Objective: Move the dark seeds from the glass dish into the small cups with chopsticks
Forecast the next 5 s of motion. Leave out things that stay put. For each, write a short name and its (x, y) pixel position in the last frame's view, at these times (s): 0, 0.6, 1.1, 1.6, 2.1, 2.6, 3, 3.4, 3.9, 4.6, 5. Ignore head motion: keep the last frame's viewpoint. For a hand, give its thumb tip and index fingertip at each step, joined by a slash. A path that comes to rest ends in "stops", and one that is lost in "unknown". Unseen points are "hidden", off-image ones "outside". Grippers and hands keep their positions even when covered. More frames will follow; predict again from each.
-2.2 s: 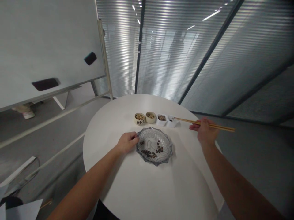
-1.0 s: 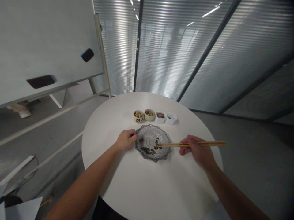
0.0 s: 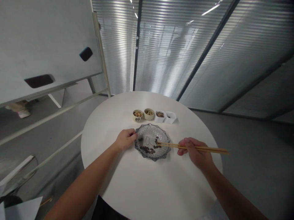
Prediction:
pair of wooden chopsticks: (192, 147) (197, 148) (193, 145) (199, 145) (206, 142) (200, 118) (205, 121) (193, 139) (189, 140) (193, 140) (215, 122)
dark seed: hidden hidden hidden hidden (162, 135) (172, 115) hidden hidden hidden hidden hidden
dark seed: hidden hidden hidden hidden hidden hidden hidden hidden hidden (158, 139) (173, 114)
right hand: (184, 139)/(180, 146) (188, 140)/(184, 145) (184, 136)/(181, 143) (193, 135)/(186, 142) (200, 132)/(192, 138) (200, 110)/(194, 116) (203, 113)/(197, 119) (187, 132)/(182, 138) (183, 132)/(179, 139) (188, 131)/(183, 137) (214, 112)/(205, 120)

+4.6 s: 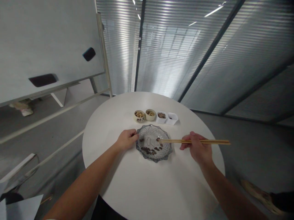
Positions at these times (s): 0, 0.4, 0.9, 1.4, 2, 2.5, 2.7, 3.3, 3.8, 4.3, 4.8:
pair of wooden chopsticks: (195, 142) (218, 124) (204, 121) (196, 138) (191, 142) (189, 142) (187, 141) (188, 142) (189, 143) stops
dark seed: (159, 140) (175, 115) hidden hidden hidden hidden hidden hidden hidden hidden hidden
right hand: (190, 132)/(184, 139) (217, 114)/(208, 122) (207, 112)/(199, 118) (188, 131)/(184, 137) (182, 135)/(180, 142) (183, 134)/(178, 139) (181, 135)/(177, 139) (180, 136)/(177, 141) (181, 135)/(177, 142) (185, 134)/(181, 140) (182, 135)/(179, 140)

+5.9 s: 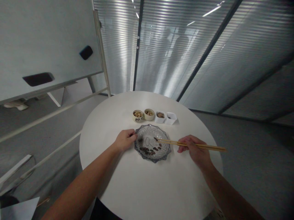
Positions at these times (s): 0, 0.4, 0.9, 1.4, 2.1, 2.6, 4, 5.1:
pair of wooden chopsticks: (192, 145) (193, 148) (191, 145) (183, 150) (184, 153) (187, 152) (181, 151) (189, 138)
right hand: (185, 137)/(180, 143) (186, 139)/(181, 146) (184, 138)/(181, 144) (178, 140)/(175, 148) (181, 143)/(175, 152) (182, 145)/(177, 152) (175, 141)/(171, 150) (184, 131)/(180, 136)

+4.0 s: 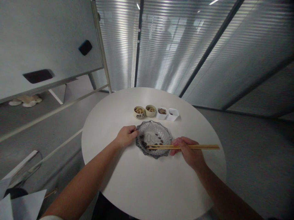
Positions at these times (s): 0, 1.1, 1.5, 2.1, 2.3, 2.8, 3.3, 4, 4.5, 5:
pair of wooden chopsticks: (183, 147) (192, 134) (176, 136) (175, 137) (173, 138) (173, 137) (173, 137) (180, 137) (212, 123) (206, 124)
dark seed: hidden hidden hidden hidden hidden hidden (143, 134) (146, 131) (173, 110) hidden
right hand: (177, 138)/(173, 146) (187, 127)/(182, 132) (172, 128)/(169, 135) (169, 129)/(165, 137) (166, 131)/(163, 138) (165, 131)/(164, 139) (166, 129)/(164, 136) (174, 128)/(170, 134) (209, 114)/(203, 119) (200, 118)/(198, 120)

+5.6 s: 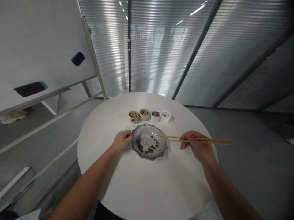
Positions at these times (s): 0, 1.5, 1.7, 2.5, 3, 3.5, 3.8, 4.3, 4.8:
pair of wooden chopsticks: (193, 140) (189, 140) (190, 140) (190, 144) (187, 149) (187, 148) (181, 149) (176, 149) (181, 148)
right hand: (186, 133)/(182, 138) (181, 133)/(178, 139) (181, 133)/(179, 140) (179, 135)/(178, 146) (175, 141)/(176, 152) (181, 139)/(175, 146) (175, 140)/(170, 147) (170, 141)/(166, 148) (177, 139)/(171, 145)

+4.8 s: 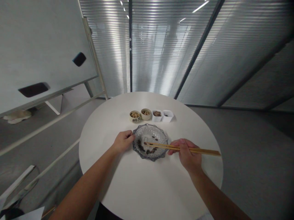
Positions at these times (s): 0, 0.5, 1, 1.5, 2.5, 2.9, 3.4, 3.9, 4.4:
pair of wooden chopsticks: (183, 149) (209, 123) (195, 119) (182, 146) (176, 151) (179, 150) (177, 151) (175, 150) (174, 154)
dark seed: (145, 144) (166, 113) hidden hidden hidden hidden hidden hidden hidden
right hand: (180, 139)/(173, 145) (208, 114)/(198, 121) (197, 111)/(190, 116) (176, 138)/(170, 144) (174, 141)/(169, 149) (173, 142)/(170, 147) (175, 142)/(172, 149) (170, 142)/(165, 148) (167, 145)/(163, 152)

